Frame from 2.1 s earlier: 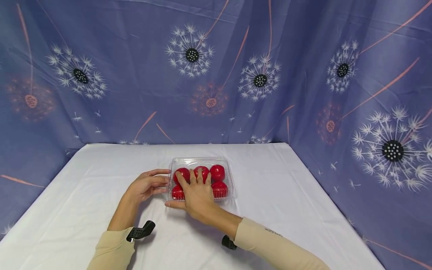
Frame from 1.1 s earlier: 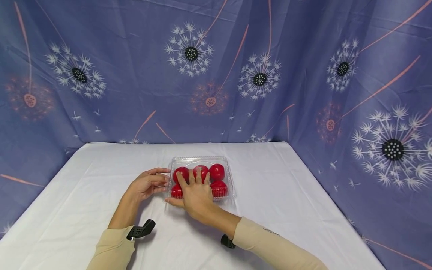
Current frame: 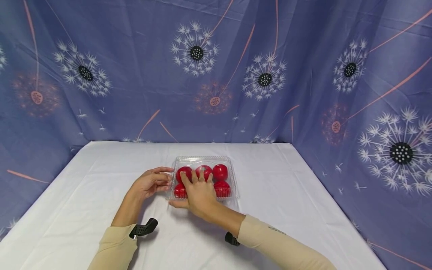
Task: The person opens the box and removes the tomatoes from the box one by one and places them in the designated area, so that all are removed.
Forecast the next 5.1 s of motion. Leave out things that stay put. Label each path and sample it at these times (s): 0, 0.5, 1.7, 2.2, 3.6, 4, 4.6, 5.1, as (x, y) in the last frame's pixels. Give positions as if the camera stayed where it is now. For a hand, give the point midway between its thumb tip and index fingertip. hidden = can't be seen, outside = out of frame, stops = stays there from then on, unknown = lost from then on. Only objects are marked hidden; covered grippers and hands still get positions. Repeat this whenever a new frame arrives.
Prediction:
clear plastic clamshell box lid: (203, 176) (203, 176) (203, 176) (204, 176) (202, 172) (203, 167) (203, 154) (204, 145)
right hand: (175, 189) (175, 187) (175, 188) (175, 187) (187, 183) (208, 174) (228, 155) (233, 147)

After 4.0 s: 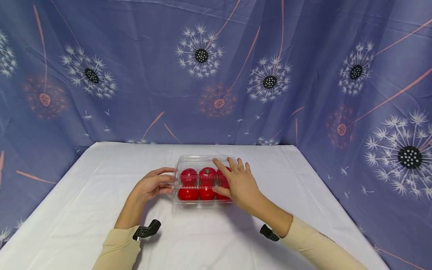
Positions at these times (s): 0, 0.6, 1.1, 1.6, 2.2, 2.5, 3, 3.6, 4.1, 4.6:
clear plastic clamshell box lid: (207, 170) (208, 156) (208, 147) (206, 140) (207, 138) (207, 141) (207, 147) (206, 153) stops
right hand: (212, 176) (233, 157) (237, 149) (237, 144) (235, 143) (235, 146) (233, 153) (233, 157) (233, 156) (236, 152)

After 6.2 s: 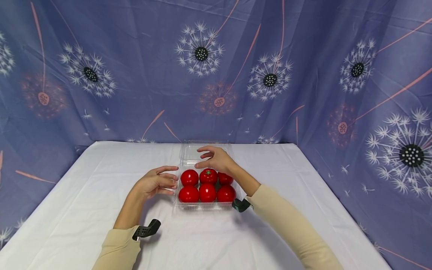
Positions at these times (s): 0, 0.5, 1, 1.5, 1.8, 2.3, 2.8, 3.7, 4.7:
red tomato: (190, 178) (190, 178) (190, 178) (190, 178) (190, 178) (190, 178) (190, 178) (190, 177) (197, 159)
right hand: (195, 159) (186, 167) (185, 171) (184, 174) (183, 176) (183, 178) (183, 179) (183, 176) (192, 156)

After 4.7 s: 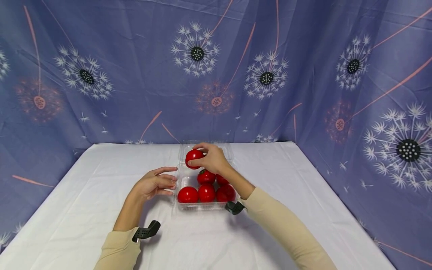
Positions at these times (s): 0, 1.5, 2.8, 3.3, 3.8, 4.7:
red tomato: (195, 159) (213, 159) (223, 157) (228, 156) (231, 157) (238, 156)
right hand: (190, 156) (210, 155) (221, 153) (226, 152) (230, 152) (237, 153)

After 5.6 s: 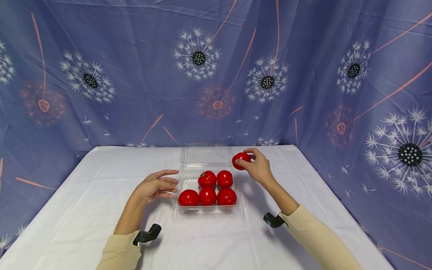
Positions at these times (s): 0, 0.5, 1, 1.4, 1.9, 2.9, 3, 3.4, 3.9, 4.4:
red tomato: (242, 161) (243, 162) (244, 162) (245, 162) (246, 163) (252, 162) (253, 162) (257, 164) stops
right hand: (241, 157) (243, 157) (244, 158) (246, 158) (244, 157) (250, 162) (251, 162) (255, 162) stops

